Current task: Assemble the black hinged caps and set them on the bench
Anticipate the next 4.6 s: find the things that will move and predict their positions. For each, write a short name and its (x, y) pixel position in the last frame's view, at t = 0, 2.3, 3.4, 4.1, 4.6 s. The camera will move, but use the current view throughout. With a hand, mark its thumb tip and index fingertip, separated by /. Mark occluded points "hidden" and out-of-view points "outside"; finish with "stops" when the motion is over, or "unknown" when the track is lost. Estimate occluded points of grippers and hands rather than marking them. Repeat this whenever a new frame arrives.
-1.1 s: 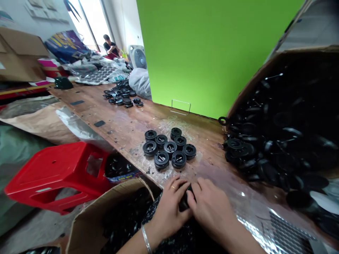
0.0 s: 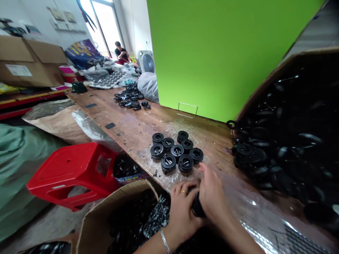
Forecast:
black hinged cap: (198, 205) (173, 130) stops
black hinged cap: hidden hidden (236, 200) (226, 201) (225, 218)
left hand: (207, 217)/(204, 191) (299, 198)/(309, 182) (233, 181)/(237, 193) (219, 187)/(222, 193) (216, 184)/(225, 213)

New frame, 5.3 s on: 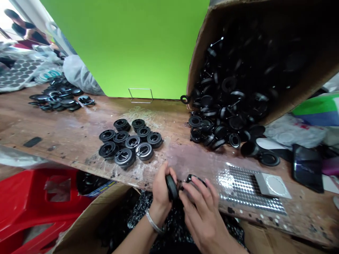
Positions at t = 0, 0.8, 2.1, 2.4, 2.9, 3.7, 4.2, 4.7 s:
black hinged cap: (175, 188) (187, 189) (193, 193) (201, 198) (205, 192) (199, 192) (199, 202) (195, 201)
left hand: (169, 163)/(176, 182) (180, 162)/(185, 182) (192, 177)/(196, 178) (206, 209)/(209, 194) (204, 196)/(204, 190) (192, 174)/(198, 185) (199, 180)/(200, 194) (193, 178)/(198, 192)
right hand: (189, 207)/(179, 195) (236, 181)/(235, 183) (214, 193)/(205, 189) (224, 196)/(215, 188) (240, 183)/(235, 175) (235, 173)/(234, 176) (210, 190)/(208, 194) (210, 204)/(199, 194)

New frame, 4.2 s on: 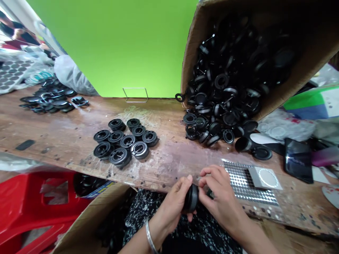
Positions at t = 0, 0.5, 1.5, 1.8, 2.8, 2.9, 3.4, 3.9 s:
black hinged cap: (192, 198) (189, 197) (189, 188) (190, 189) (172, 187) (166, 181) (155, 172) (150, 183)
left hand: (192, 176)/(194, 190) (187, 175)/(192, 188) (183, 170)/(190, 179) (184, 171)/(190, 181) (164, 168)/(175, 173) (153, 169)/(162, 166) (156, 181)/(151, 166) (154, 185)/(151, 163)
right hand: (203, 186)/(201, 190) (203, 199)/(192, 190) (226, 166)/(226, 169) (209, 182)/(207, 186) (192, 169)/(193, 184) (176, 165)/(183, 178) (143, 147)/(153, 160) (146, 161)/(153, 167)

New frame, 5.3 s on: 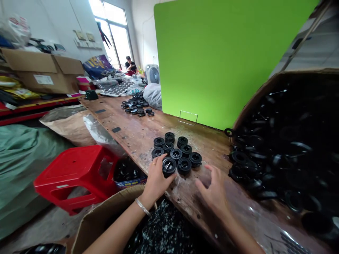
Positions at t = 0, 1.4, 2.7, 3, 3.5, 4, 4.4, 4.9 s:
small bunch of folded black caps: (185, 160) (185, 155) (188, 161) (123, 227) (113, 246) hidden hidden hidden
left hand: (173, 173)/(168, 156) (175, 169)/(169, 158) (121, 232)/(123, 235) (115, 206)/(138, 207) (104, 238)/(114, 238) (133, 165)/(133, 166) (160, 153)/(159, 140) (160, 154)/(162, 140)
right hand: (199, 179)/(204, 167) (176, 171)/(182, 155) (179, 172)/(189, 160) outside/(126, 216) (126, 217)/(123, 209) (168, 151)/(170, 139) (169, 145)/(170, 139) (168, 148)/(170, 143)

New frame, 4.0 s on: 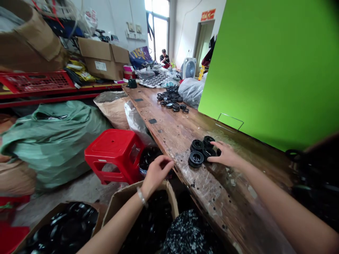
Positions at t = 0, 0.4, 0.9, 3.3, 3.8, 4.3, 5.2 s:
black hinged cap: hidden hidden hidden outside outside (336, 221) (326, 219)
left hand: (174, 164)/(172, 164) (201, 156)/(199, 141) (201, 158)/(202, 142) (303, 190)/(289, 188) outside/(326, 179) (332, 242)/(301, 219) (315, 203)/(300, 200)
right hand: (209, 156)/(211, 142) (209, 148)/(210, 142) (208, 152)/(210, 147) unknown

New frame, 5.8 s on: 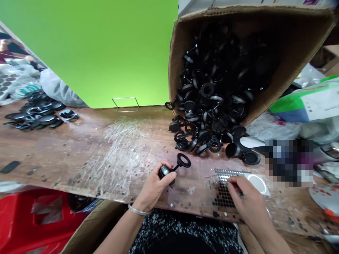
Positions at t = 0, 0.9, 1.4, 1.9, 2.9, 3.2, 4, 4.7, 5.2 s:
black hinged cap: (171, 170) (189, 196) (182, 185) (184, 187) (188, 201) (190, 193) (186, 192) (188, 194) (180, 187)
left hand: (176, 173)/(171, 169) (181, 173)/(192, 186) (175, 165)/(183, 177) (176, 168)/(185, 179) (189, 176)/(194, 191) (187, 171)/(193, 185) (182, 174)/(186, 184) (183, 173)/(190, 180) (174, 165)/(181, 177)
right hand: (229, 184)/(227, 183) (207, 194)/(208, 181) (223, 179)/(220, 183) (218, 182)/(217, 184) (205, 200)/(199, 188) (224, 190)/(221, 191) (202, 190)/(198, 191) (204, 195)/(202, 193) (225, 195)/(223, 197)

